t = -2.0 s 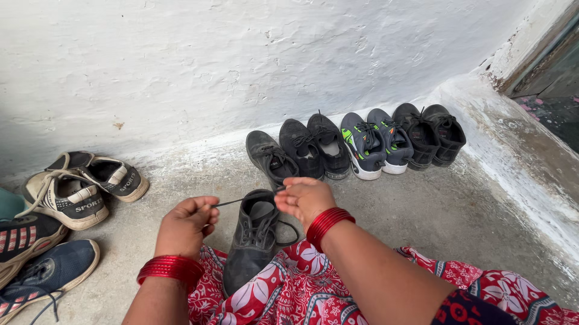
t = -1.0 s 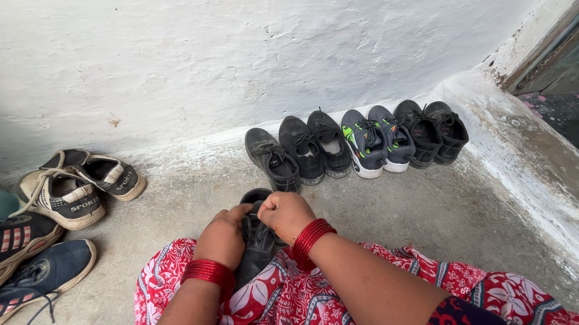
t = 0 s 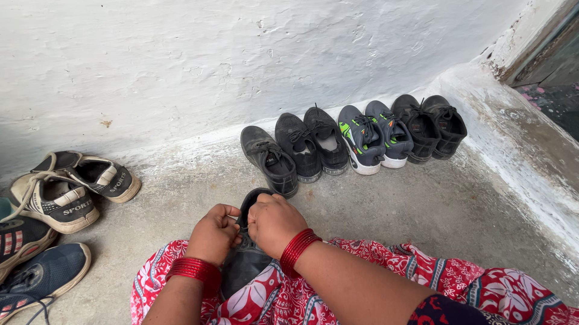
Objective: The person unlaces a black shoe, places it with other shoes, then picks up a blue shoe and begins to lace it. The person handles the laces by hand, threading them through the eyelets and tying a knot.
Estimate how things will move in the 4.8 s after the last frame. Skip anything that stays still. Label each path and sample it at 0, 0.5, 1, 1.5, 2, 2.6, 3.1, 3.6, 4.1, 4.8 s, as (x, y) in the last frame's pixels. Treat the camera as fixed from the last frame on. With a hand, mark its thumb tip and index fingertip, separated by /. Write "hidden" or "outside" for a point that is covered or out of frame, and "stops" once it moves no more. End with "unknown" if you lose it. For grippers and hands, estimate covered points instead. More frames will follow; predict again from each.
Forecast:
left hand: (236, 228)/(239, 216) (239, 227)/(238, 225) (158, 224)/(155, 217) (222, 219)/(222, 221) (232, 221)/(229, 212) (215, 213)/(215, 215) (233, 219)/(228, 211) (228, 223)/(228, 225) (233, 207)/(230, 219) (236, 214)/(231, 202)
right hand: (254, 221)/(256, 225) (253, 222)/(252, 225) (257, 224)/(264, 223) (254, 222)/(260, 221) (253, 223)/(257, 221) (250, 230)/(256, 223) (252, 229)/(255, 223) (254, 231)/(255, 218) (259, 227)/(265, 216) (263, 221)/(260, 210)

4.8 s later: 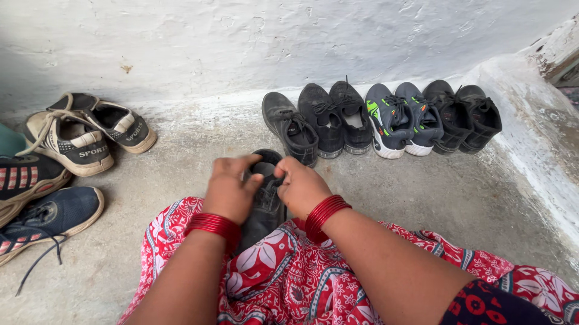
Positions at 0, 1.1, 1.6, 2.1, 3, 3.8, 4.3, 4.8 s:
black lace-up shoe: (264, 203) (251, 198) (264, 197) (260, 198) (259, 199) (263, 200) stops
left hand: (258, 177)/(254, 164) (243, 185)/(246, 174) (257, 192)/(259, 179) (257, 189)/(251, 177) (245, 183)/(237, 186) (256, 158)/(261, 168) (263, 173)/(263, 167) (274, 186)/(274, 179)
right hand: (284, 189)/(282, 177) (270, 190)/(258, 180) (281, 187)/(272, 178) (264, 201)/(254, 180) (274, 185)/(286, 191) (271, 181)/(278, 180) (272, 179)/(271, 172) (270, 178)/(267, 173)

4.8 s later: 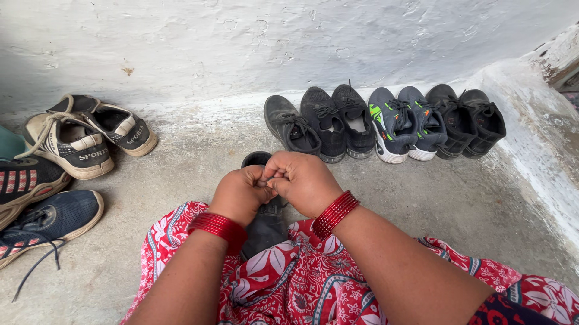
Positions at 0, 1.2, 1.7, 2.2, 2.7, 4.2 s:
left hand: (275, 192)/(275, 185) (267, 178)/(264, 172) (258, 175)/(259, 167) (269, 196)/(268, 178) (267, 182)/(262, 177) (240, 188)/(238, 185)
right hand: (271, 184)/(269, 179) (269, 189)/(274, 185) (272, 190)/(272, 182) (274, 188)/(276, 191) (275, 182)/(278, 184) (297, 186)/(305, 188)

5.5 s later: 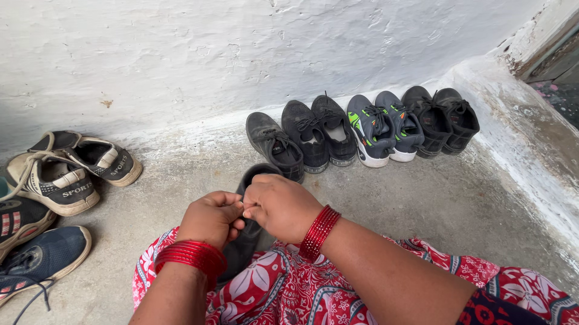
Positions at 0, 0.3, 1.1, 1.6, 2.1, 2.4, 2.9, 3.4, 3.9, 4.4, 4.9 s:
black lace-up shoe: (248, 230) (251, 239) (257, 231) (256, 230) (258, 231) (257, 230) (256, 232) (260, 230) (262, 225) stops
left hand: (239, 204)/(244, 203) (247, 215)/(257, 214) (253, 207)/(258, 215) (246, 202)/(240, 203) (251, 217)/(249, 213) (249, 216)/(249, 218) (249, 213)/(251, 218) (252, 209)/(254, 213) (246, 215)/(247, 213) (245, 228)/(250, 228) (250, 229)/(251, 224)
right hand: (247, 213)/(254, 210) (249, 213)/(255, 210) (258, 207)/(256, 201) (256, 212)/(256, 201) (258, 210)/(262, 202) (260, 215)/(263, 206) (257, 217)/(263, 212) (258, 205)/(267, 206) (262, 203)/(266, 201) (274, 195)/(276, 196) (275, 198)/(274, 199)

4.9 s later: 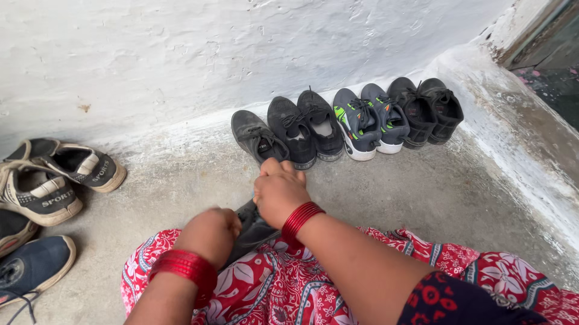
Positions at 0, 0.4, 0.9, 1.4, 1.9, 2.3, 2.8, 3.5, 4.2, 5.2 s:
black lace-up shoe: (250, 227) (239, 225) (239, 205) (225, 172) (228, 165) (185, 136) (258, 160) (253, 161) (252, 154) (216, 154)
black lace-up shoe: (259, 139) (259, 139) (259, 139) (259, 139) (260, 138) (233, 152) (215, 152) (215, 159) (196, 126) (254, 166)
left hand: (235, 230)/(236, 225) (216, 239)/(200, 203) (191, 199)/(173, 180) (247, 197)/(207, 187) (252, 207)/(242, 186) (211, 181)/(200, 179) (244, 191)/(243, 180) (222, 202)/(219, 190) (206, 174)/(194, 169) (220, 198)/(213, 187)
right hand: (259, 198)/(258, 199) (275, 201)/(266, 181) (278, 179)/(278, 177) (259, 181)/(260, 179) (272, 179)/(278, 151) (254, 195)/(246, 179) (270, 180)/(269, 166) (266, 196)/(275, 170) (262, 191)/(269, 156) (263, 179)/(274, 167)

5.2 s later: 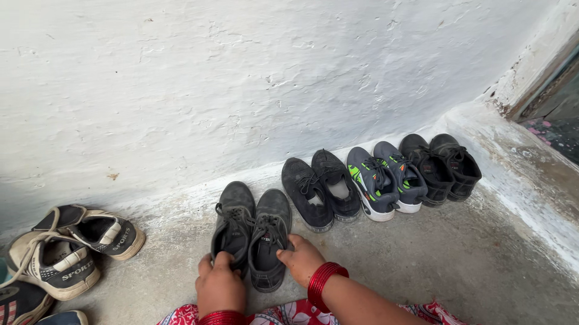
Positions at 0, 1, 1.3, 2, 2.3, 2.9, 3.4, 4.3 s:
black lace-up shoe: (233, 226) (230, 233) (196, 238) (211, 232) (209, 234) (216, 234) (212, 228) (233, 228)
black lace-up shoe: (270, 237) (268, 223) (284, 214) (280, 218) (269, 229) (267, 220) (283, 206) (269, 214)
left hand: (236, 272)/(229, 260) (243, 264)/(232, 271) (182, 271)/(199, 260) (234, 264)/(166, 253) (221, 276)/(173, 245) (205, 274)/(178, 264) (208, 263)/(178, 252) (245, 273)/(250, 263)
right hand: (279, 252)/(289, 236) (275, 259)/(276, 245) (301, 232)/(289, 236) (280, 265)/(309, 218) (291, 247)/(297, 229) (299, 246)/(300, 229) (295, 243)/(310, 216) (275, 274)/(267, 245)

